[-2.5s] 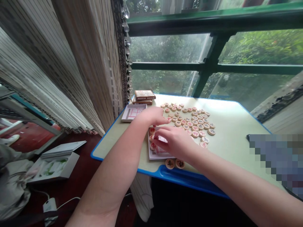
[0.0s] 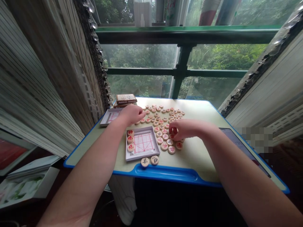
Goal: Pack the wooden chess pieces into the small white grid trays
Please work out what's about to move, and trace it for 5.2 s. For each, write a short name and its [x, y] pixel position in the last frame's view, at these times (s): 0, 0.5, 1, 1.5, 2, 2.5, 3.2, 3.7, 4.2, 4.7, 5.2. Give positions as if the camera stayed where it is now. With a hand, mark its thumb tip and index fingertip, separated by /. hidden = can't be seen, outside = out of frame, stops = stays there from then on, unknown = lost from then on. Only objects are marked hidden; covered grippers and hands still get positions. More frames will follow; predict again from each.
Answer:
wooden chess piece with black character: [154, 160] [154, 160] [154, 160] [160, 151] [164, 147] [163, 146] [163, 146] [163, 146] [163, 146] hidden hidden
wooden chess piece with red character: hidden hidden hidden hidden hidden [164, 134] [160, 134] [162, 134] [155, 130] [145, 138] [147, 139]
left hand: [146, 113]/[138, 119] [147, 112]/[139, 119] [147, 112]/[139, 119] [147, 112]/[139, 119] [150, 119]/[142, 122] [146, 127]/[149, 125] [146, 125]/[149, 123] [146, 124]/[148, 123] [147, 125]/[149, 123] [147, 125]/[149, 124] [146, 126]/[148, 127]
right hand: [176, 138]/[171, 134] [170, 132]/[173, 132] [163, 138]/[165, 137] [167, 150]/[169, 149] [169, 147]/[172, 147] [163, 139]/[162, 135] [164, 138]/[157, 135] [165, 138]/[158, 135] [155, 136]/[153, 134] [145, 144]/[143, 142] [145, 142]/[145, 137]

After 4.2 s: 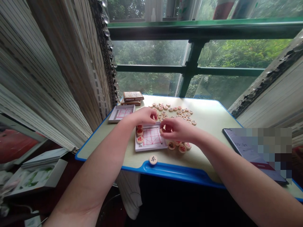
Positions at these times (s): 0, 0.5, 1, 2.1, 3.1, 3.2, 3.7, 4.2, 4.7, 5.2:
wooden chess piece with red character: [164, 129] [154, 136] [155, 137] [140, 140] [140, 139] stops
right hand: [163, 134]/[162, 132] [153, 142]/[151, 140] [153, 140]/[153, 135] [140, 142]/[141, 143] [143, 141]/[141, 139] [143, 141]/[142, 140] [141, 141]/[143, 140] [143, 141]/[142, 139] [154, 128]/[154, 130] [179, 127]/[176, 126]

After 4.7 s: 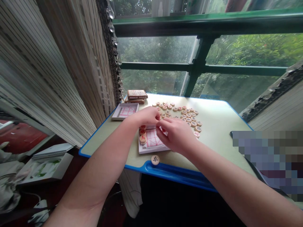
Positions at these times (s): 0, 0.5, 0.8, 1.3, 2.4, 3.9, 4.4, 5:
wooden chess piece with red character: hidden hidden hidden [177, 131] [156, 138] [146, 145] [145, 145] [144, 146]
right hand: [157, 128]/[157, 130] [183, 128]/[180, 127] [183, 131]/[183, 132] [178, 136]/[183, 136] [154, 138]/[158, 136] [152, 145]/[147, 147] stops

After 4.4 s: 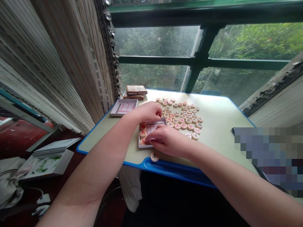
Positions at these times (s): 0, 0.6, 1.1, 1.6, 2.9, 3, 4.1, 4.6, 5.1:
wooden chess piece with red character: hidden hidden hidden hidden [199, 129] [199, 130] [155, 135] [149, 139] [144, 140]
right hand: [152, 141]/[146, 145] [152, 141]/[145, 144] [152, 142]/[146, 145] [164, 123]/[160, 124] [200, 129]/[206, 134] [201, 129]/[206, 134] [156, 138]/[156, 135] [147, 140]/[148, 139] [144, 141]/[141, 142]

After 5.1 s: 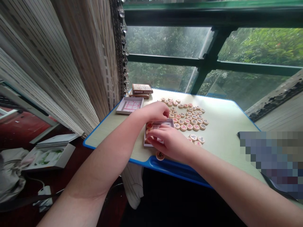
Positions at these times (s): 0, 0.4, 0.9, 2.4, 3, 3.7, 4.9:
right hand: [151, 140]/[148, 140] [153, 142]/[148, 140] [152, 142]/[148, 143] [151, 141]/[149, 142] [156, 141]/[156, 143] [158, 138]/[148, 140] [203, 114]/[196, 110]

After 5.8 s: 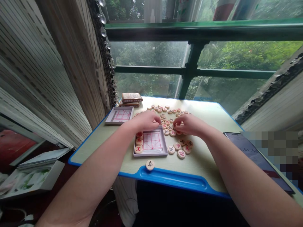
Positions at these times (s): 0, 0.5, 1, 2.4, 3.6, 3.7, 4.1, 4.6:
left hand: [157, 125]/[160, 126] [158, 125]/[160, 126] [143, 113]/[143, 115] [145, 125]/[144, 128] [153, 128]/[144, 127] [153, 128]/[144, 127] [159, 128]/[145, 128] [162, 124]/[146, 128]
right hand: [177, 127]/[173, 126] [175, 126]/[171, 125] [173, 124]/[171, 121] [146, 144]/[143, 135] [144, 146]/[137, 147] [144, 145]/[137, 146] [143, 148]/[134, 146] [147, 142]/[137, 141]

